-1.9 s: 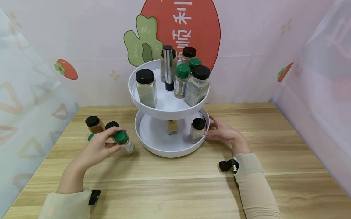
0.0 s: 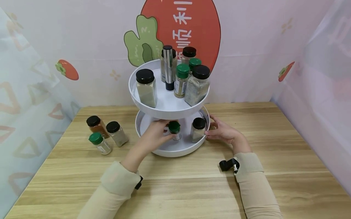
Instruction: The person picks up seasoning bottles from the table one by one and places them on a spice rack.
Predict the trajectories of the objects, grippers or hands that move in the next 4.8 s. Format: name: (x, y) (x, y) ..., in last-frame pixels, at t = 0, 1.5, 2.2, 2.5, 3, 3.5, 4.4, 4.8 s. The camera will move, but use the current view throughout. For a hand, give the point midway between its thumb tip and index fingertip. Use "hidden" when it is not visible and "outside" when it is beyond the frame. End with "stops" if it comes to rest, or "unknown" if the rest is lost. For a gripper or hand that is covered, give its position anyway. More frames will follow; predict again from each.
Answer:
small green-capped spice bottle: (175, 131) (185, 129) stops
left hand: (174, 128) (184, 122) (182, 125) (179, 127) (165, 132) (130, 130) (95, 131) (96, 133)

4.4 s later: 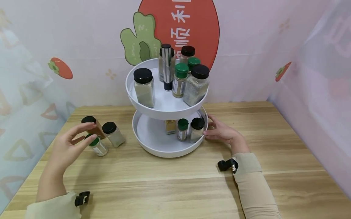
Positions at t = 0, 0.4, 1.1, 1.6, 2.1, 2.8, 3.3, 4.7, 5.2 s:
small green-capped spice bottle: (98, 146) (98, 146) (95, 144) (95, 146) (96, 146) (99, 146) (109, 140) (162, 136) (173, 142)
left hand: (91, 131) (92, 133) (91, 137) (91, 139) (91, 140) (94, 139) (104, 135) (159, 133) (173, 139)

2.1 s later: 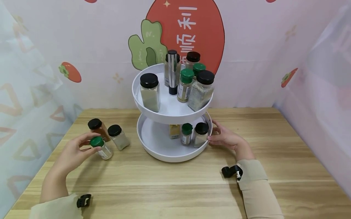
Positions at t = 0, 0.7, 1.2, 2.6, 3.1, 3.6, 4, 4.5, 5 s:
small green-capped spice bottle: (102, 148) (105, 148) (115, 142) (166, 140) (177, 146) (183, 146) stops
left hand: (96, 142) (100, 141) (110, 137) (163, 136) (177, 143) (184, 145) (185, 146) (176, 143) (147, 131)

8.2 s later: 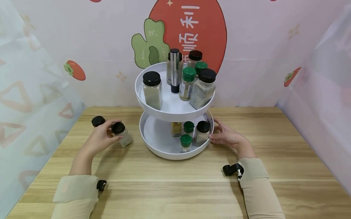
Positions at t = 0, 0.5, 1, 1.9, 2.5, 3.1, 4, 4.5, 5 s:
black-capped jar of pale seasoning: (122, 135) (123, 137) (121, 137) (130, 128) (146, 129) (159, 134) (168, 141) stops
left hand: (119, 130) (120, 133) (119, 132) (125, 126) (142, 127) (156, 132) (167, 138) stops

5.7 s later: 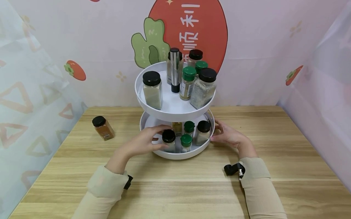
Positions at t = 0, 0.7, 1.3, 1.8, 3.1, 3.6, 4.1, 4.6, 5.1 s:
black-capped jar of red-brown spice: (104, 128) (104, 128) (104, 128) (104, 128) (104, 129) (106, 131) (108, 126) (115, 123) (130, 118)
left hand: (166, 138) (110, 126) (90, 118) (95, 120) (100, 124) (102, 125) (105, 123) (110, 120) (125, 120)

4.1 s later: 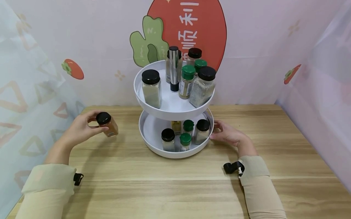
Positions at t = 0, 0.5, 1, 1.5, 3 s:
black-capped jar of red-brown spice: (108, 124) (113, 120) (128, 118) (144, 123) hidden
left hand: (103, 122) (109, 119) (124, 119) (140, 122) unknown

